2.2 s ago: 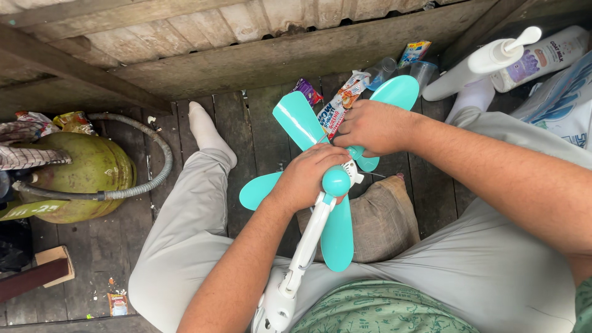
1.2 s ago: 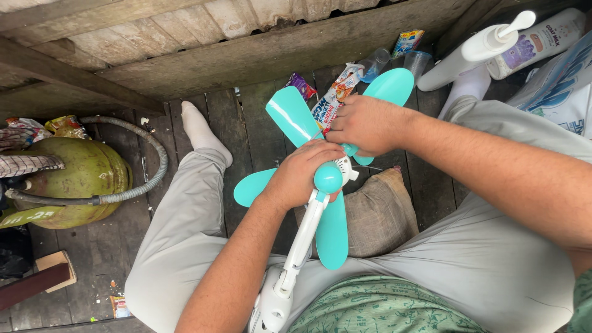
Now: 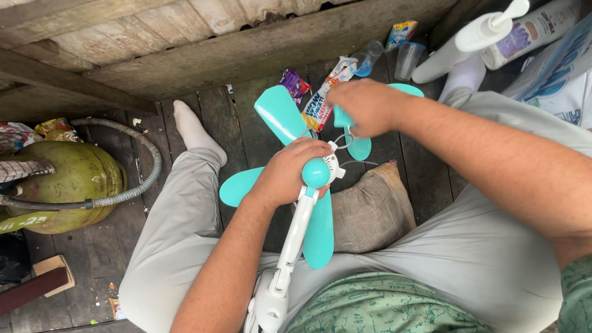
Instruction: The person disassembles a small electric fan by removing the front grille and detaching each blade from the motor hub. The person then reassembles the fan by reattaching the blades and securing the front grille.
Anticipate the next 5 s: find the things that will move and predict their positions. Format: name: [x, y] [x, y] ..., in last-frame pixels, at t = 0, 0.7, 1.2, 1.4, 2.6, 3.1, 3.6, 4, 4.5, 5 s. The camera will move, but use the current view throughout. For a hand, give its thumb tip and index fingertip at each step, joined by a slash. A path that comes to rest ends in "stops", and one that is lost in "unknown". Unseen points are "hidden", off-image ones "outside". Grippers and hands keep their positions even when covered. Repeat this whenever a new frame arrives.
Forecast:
white fan body with motor hub and clip arm: [311, 189] [299, 173] [297, 167] [295, 166] [269, 149] [274, 149] [281, 151] [288, 143] [300, 138] [264, 117]
teal rounded fan blade: [379, 100] [357, 129] [356, 130] [357, 135] [330, 166] stops
teal fan blade with broken tip and sticker: [281, 115] [254, 112] [247, 108] [240, 110] [181, 136] [191, 151] [201, 163] [227, 164] [254, 123] [284, 81]
teal rounded fan blade: [240, 187] [234, 187] [234, 185] [232, 191] hidden [273, 198] [284, 194] [310, 140] [350, 96] [352, 101]
teal rounded fan blade: [318, 231] [320, 208] [322, 199] [325, 199] [314, 149] [325, 132] [330, 123] [340, 73] [328, 65] [292, 174]
left hand: [325, 189]/[328, 152] [314, 170]/[309, 135] [312, 161]/[304, 127] [311, 158]/[298, 124] [281, 123]/[250, 115] [285, 121]/[251, 117] [291, 121]/[261, 120] [294, 129]/[264, 113] [276, 144]/[259, 100] [282, 136]/[249, 104]
right hand: [351, 130]/[332, 105] [355, 118]/[364, 103] [357, 118]/[359, 102] [352, 116]/[353, 105] [304, 210]/[304, 215] [310, 172]/[315, 158] [305, 195]/[289, 180] [311, 186]/[313, 177] [329, 173]/[328, 151] [329, 181]/[327, 154]

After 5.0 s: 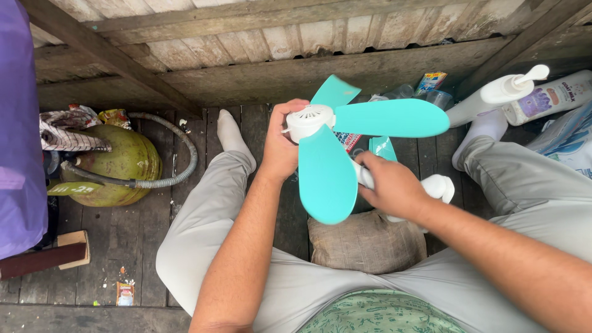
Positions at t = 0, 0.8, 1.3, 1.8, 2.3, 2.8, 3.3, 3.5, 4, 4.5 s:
white fan body with motor hub and clip arm: [311, 122] [323, 141] [327, 152] [330, 170] [317, 177] [311, 192] [314, 165] [318, 163] [310, 147] [318, 146]
teal fan blade with broken tip and sticker: [334, 93] [378, 96] [340, 97] [371, 117] [355, 129] [329, 140] [338, 110] [328, 106] [245, 116] [250, 140]
teal rounded fan blade: [391, 118] [393, 186] [400, 141] [404, 203] [383, 212] [381, 206] [395, 168] [399, 147] [314, 57] [300, 64]
teal rounded fan blade: [327, 176] [301, 210] [346, 216] [325, 236] [311, 239] [324, 256] [325, 240] [350, 236] [391, 127] [396, 101]
left hand: [324, 140]/[302, 108] [323, 163]/[325, 115] [329, 169]/[317, 137] [334, 181]/[335, 143] [362, 125]/[370, 88] [343, 120]/[346, 108] [326, 172]/[332, 142] [331, 172]/[333, 144] [313, 128]/[301, 120] [316, 132]/[305, 123]
right hand: [358, 189]/[359, 164] [361, 178]/[351, 175] [360, 186]/[362, 175] [362, 191]/[356, 189] [361, 199]/[356, 190] [365, 198]/[356, 188] [359, 189]/[356, 173] [356, 181]/[351, 162] [345, 177]/[347, 137] [331, 189]/[333, 144]

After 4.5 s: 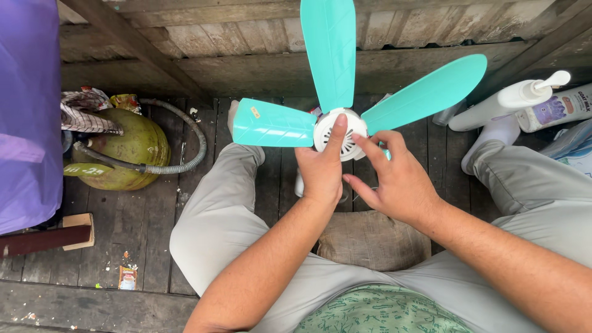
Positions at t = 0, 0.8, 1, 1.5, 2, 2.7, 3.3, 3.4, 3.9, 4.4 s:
white fan body with motor hub and clip arm: [341, 135] [387, 127] [390, 122] [399, 116] [402, 114] [419, 103] [450, 82] [458, 74] [488, 41] [510, 37]
teal fan blade with broken tip and sticker: [273, 125] [309, 147] [317, 147] [333, 141] [342, 139] [349, 116] [332, 103] [334, 107] [362, 177] [390, 164]
teal rounded fan blade: [330, 51] [338, 43] [339, 44] [347, 43] [351, 44] [382, 28] [437, 22] [450, 22] [466, 5] outside
teal rounded fan blade: [426, 94] [458, 49] [450, 46] [449, 41] [457, 39] [493, 34] [528, 32] [530, 31] [550, 12] outside
left hand: [340, 121]/[328, 113] [356, 128]/[357, 116] [358, 130]/[362, 113] [395, 205]/[382, 185] [338, 126]/[326, 120] [322, 120]/[324, 121] [310, 113]/[309, 108] [319, 130]/[312, 116] [352, 180]/[348, 176] [382, 172]/[378, 168]
right hand: [350, 179]/[357, 134] [363, 159]/[389, 104] [368, 156]/[396, 93] [379, 143]/[398, 91] [386, 140]/[402, 92] [395, 126]/[419, 81] [419, 104]/[460, 61] [423, 98]/[468, 53] [452, 69]/[504, 21] [464, 72]/[524, 11]

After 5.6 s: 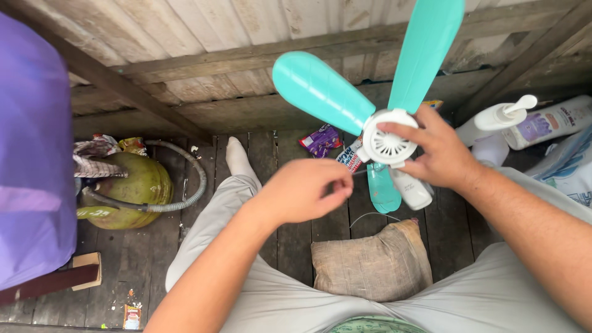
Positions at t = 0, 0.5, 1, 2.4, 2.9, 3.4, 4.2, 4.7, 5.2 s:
white fan body with motor hub and clip arm: [389, 140] [368, 168] [365, 169] [371, 151] [398, 99] [399, 116] [390, 136] [350, 184] [342, 159]
teal rounded fan blade: [321, 91] [286, 141] [282, 141] [259, 108] [276, 160] [363, 197] [386, 197] stops
teal rounded fan blade: [426, 51] [389, 72] [387, 75] [398, 75] [424, 68] [422, 67] [408, 62] [322, 110] [292, 119]
left hand: [342, 198]/[339, 190] [261, 122]/[265, 125] [252, 120]/[259, 126] [234, 123]/[215, 107] [254, 162]/[246, 149] [356, 199]/[353, 193] [351, 206]/[351, 208] [336, 176]/[338, 150] [335, 156]/[331, 143]
right hand: [391, 165]/[380, 127] [376, 188]/[357, 161] [371, 190]/[353, 161] [379, 171]/[361, 142] [390, 122]/[392, 87] [399, 143]/[389, 105] [396, 158]/[379, 128] [361, 210]/[335, 178] [352, 198]/[350, 141]

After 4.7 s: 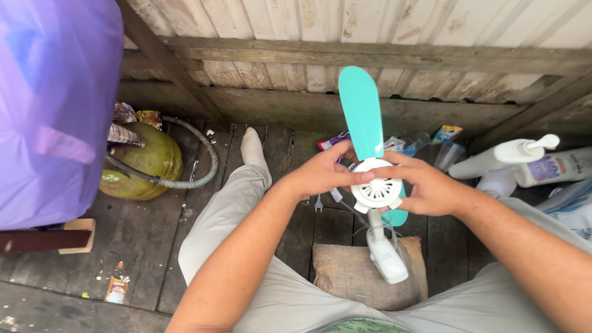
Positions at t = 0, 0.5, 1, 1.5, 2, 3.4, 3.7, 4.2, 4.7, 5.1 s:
white fan body with motor hub and clip arm: [376, 185] [372, 162] [379, 174] [384, 193] [379, 201] [412, 178] [415, 183] [412, 182] [412, 165] [393, 162]
teal rounded fan blade: [362, 113] [329, 118] [335, 145] [339, 152] [336, 162] [358, 169] [374, 170] [399, 172] [396, 207] [396, 207]
left hand: [366, 175]/[367, 153] [365, 158]/[361, 146] [367, 167]/[371, 165] [314, 134]/[315, 133] [314, 134]/[317, 133] [344, 175]/[345, 167] [382, 190]/[378, 185] [406, 196]/[403, 190] [378, 158]/[378, 146] [369, 189]/[387, 133]
right hand: [383, 211]/[364, 177] [376, 198]/[384, 145] [370, 201]/[379, 167] [382, 217]/[379, 193] [382, 227]/[374, 203] [407, 213]/[416, 177] [418, 214]/[416, 182] [418, 212]/[408, 183] [413, 195]/[421, 150] [394, 193]/[414, 117]

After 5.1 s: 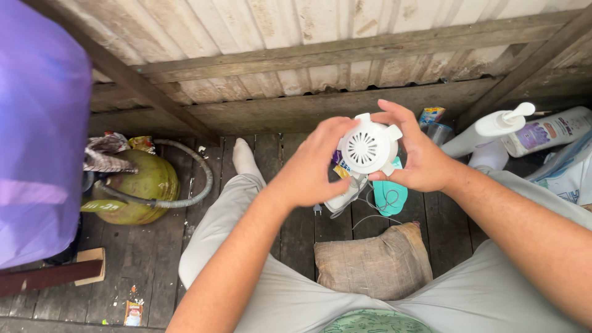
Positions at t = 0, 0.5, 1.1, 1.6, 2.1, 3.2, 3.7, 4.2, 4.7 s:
white fan body with motor hub and clip arm: [367, 149] [349, 159] [336, 140] [329, 138] [325, 132] [327, 143] [302, 131] [305, 138] [285, 129]
left hand: [348, 178]/[355, 122] [364, 183]/[350, 137] [350, 159]/[312, 122] [333, 160]/[323, 118] [348, 154]/[296, 108] [335, 157]/[325, 127] [312, 141]/[291, 113] [317, 153]/[291, 115] [293, 132]/[277, 113]
right hand: [374, 178]/[381, 103] [357, 188]/[354, 132] [346, 185]/[337, 164] [349, 178]/[337, 186] [360, 163]/[346, 167] [341, 168]/[341, 171] [350, 192]/[368, 161] [341, 205]/[337, 191] [338, 214]/[334, 185]

